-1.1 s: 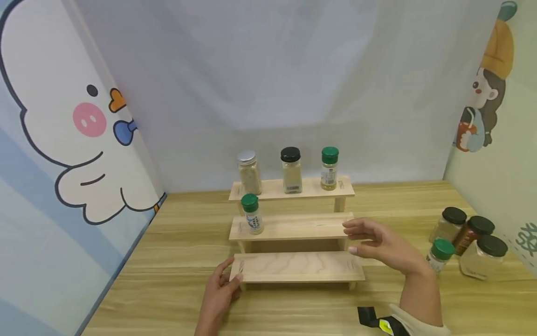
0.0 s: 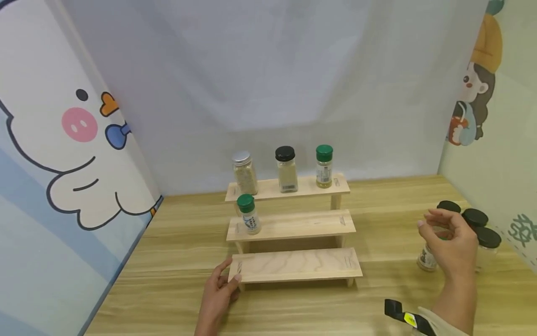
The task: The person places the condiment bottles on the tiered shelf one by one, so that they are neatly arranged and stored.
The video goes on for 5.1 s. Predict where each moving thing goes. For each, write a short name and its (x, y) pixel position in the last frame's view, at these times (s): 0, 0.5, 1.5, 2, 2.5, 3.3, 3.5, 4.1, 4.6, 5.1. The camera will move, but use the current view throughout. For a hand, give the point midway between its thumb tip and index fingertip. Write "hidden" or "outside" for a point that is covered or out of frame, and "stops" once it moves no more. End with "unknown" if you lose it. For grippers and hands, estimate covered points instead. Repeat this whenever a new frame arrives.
small spice shaker with green cap: (429, 258) (429, 258) (434, 251) (434, 247) (410, 231) (364, 218) (356, 216) (317, 208) (294, 207) (288, 211)
right hand: (410, 215) (418, 219) (416, 236) (413, 231) (394, 217) (351, 207) (344, 204) (307, 197) (285, 196) (278, 199)

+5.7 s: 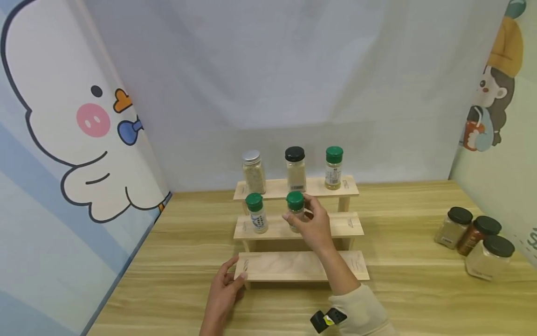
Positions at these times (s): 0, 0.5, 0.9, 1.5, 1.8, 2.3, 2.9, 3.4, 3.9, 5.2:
black-lidded square jar of white powder: (488, 258) (488, 258) (488, 258) (488, 258) (488, 258) (490, 257) (491, 257) (490, 257) (482, 244) (389, 209)
right hand: (286, 202) (308, 212) (330, 214) (379, 222) (416, 218) (463, 223) (484, 241) (480, 246) (474, 238) (382, 203)

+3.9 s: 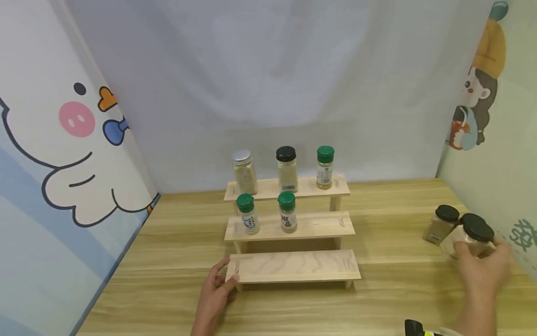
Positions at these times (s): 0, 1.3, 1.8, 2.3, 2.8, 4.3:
black-lidded square jar of white powder: (467, 241) (379, 208) (347, 208) (333, 208) stops
right hand: (460, 235) (372, 202) (342, 201) (327, 201) (322, 204) (393, 225)

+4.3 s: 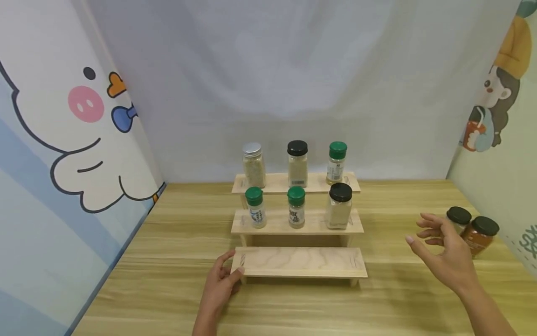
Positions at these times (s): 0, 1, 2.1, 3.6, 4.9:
black-lidded jar of red spice: (478, 236) (478, 236) hidden (478, 241) (398, 243)
right hand: (402, 224) (443, 253) unknown

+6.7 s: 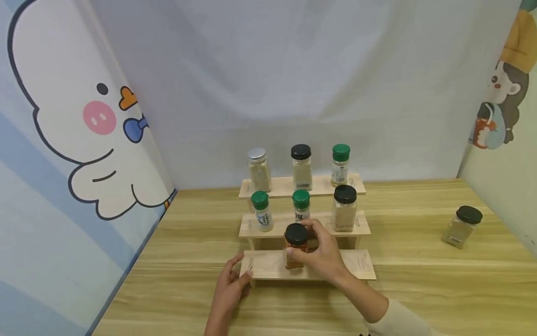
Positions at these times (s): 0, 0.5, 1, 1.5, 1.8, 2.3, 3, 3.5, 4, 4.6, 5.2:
black-lidded jar of red spice: (295, 246) (285, 250) stops
right hand: (289, 234) (277, 238) (276, 238) (299, 241) (317, 241) (348, 243) (395, 235) (425, 230) (449, 219) (456, 207) (451, 214)

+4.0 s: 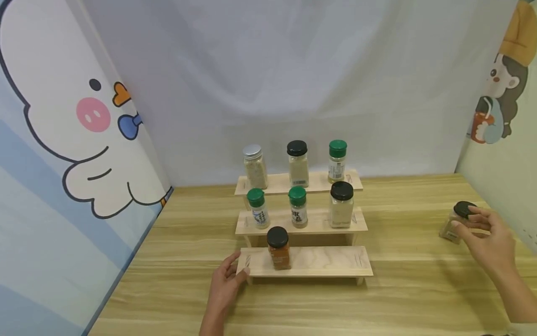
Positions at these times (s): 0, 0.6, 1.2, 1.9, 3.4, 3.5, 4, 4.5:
black-lidded jar of tan spice: (457, 222) (457, 222) (460, 224) (458, 230) (384, 235) (378, 235) (352, 240) (328, 243)
right hand: (446, 214) (453, 203) (448, 209) (449, 215) (381, 218) (376, 218) (351, 223) (330, 227)

